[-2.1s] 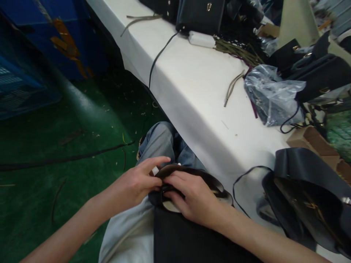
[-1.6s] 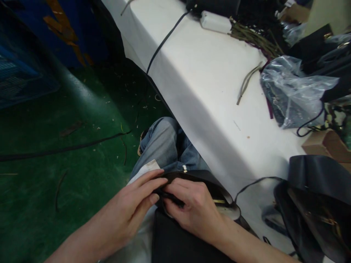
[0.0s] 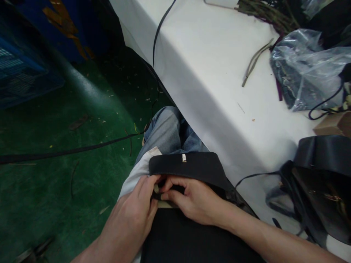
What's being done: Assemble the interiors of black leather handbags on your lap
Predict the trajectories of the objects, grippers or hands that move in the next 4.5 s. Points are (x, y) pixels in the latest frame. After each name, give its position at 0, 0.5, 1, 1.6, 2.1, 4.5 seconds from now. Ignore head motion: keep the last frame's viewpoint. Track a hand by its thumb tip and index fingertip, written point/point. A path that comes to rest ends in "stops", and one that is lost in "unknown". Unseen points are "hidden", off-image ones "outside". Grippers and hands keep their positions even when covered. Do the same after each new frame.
black leather handbag with gold zipper: (192, 205) (187, 202) (188, 204) (188, 198) stops
left hand: (149, 197)/(162, 180) (147, 196)/(147, 205) (149, 195)/(149, 206) (151, 188)/(151, 198) (147, 188)/(154, 188) (150, 198)/(153, 196)
right hand: (164, 196)/(163, 200) (166, 193)/(160, 198) (165, 191)/(159, 193) (163, 177)/(164, 184) (169, 184)/(168, 190) unknown

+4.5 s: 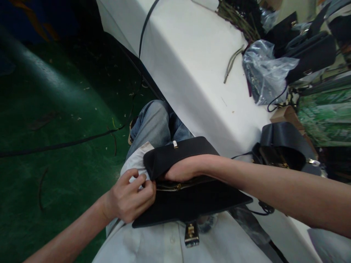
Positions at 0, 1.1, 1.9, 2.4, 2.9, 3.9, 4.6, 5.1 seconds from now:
left hand: (150, 190)/(152, 188) (146, 199)/(151, 189) (146, 198)/(153, 186) (148, 195)/(153, 187) (155, 175)/(161, 171) unknown

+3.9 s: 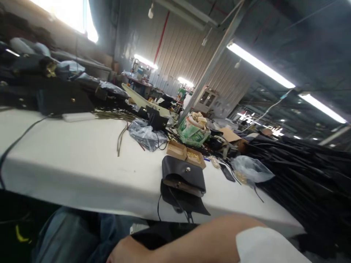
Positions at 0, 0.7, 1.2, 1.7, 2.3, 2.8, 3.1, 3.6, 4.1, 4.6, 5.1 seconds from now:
black leather handbag with gold zipper: hidden hidden hidden (135, 240) (122, 249) (123, 251) (124, 246) (127, 243) (128, 246) stops

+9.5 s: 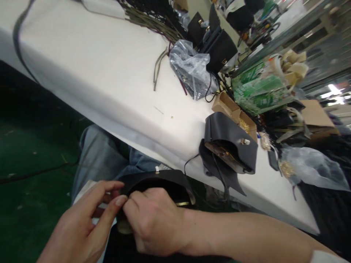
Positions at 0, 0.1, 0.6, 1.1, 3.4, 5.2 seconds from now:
black leather handbag with gold zipper: (156, 208) (156, 210) (153, 212) (148, 199) (132, 181) hidden
right hand: (127, 226)/(125, 209) (133, 218)/(129, 211) (178, 201)/(165, 192) (173, 190)/(170, 192) (142, 177)/(133, 156) (240, 123)/(242, 123)

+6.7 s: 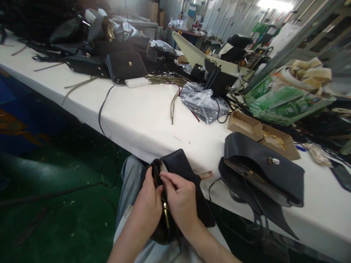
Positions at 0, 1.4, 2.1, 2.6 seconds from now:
black leather handbag with gold zipper: (170, 194) (157, 200) stops
left hand: (159, 184)/(156, 166) (133, 184)/(136, 181) stops
right hand: (164, 176)/(158, 172) (142, 180)/(145, 180) (140, 183)/(143, 181) (139, 186)/(141, 183)

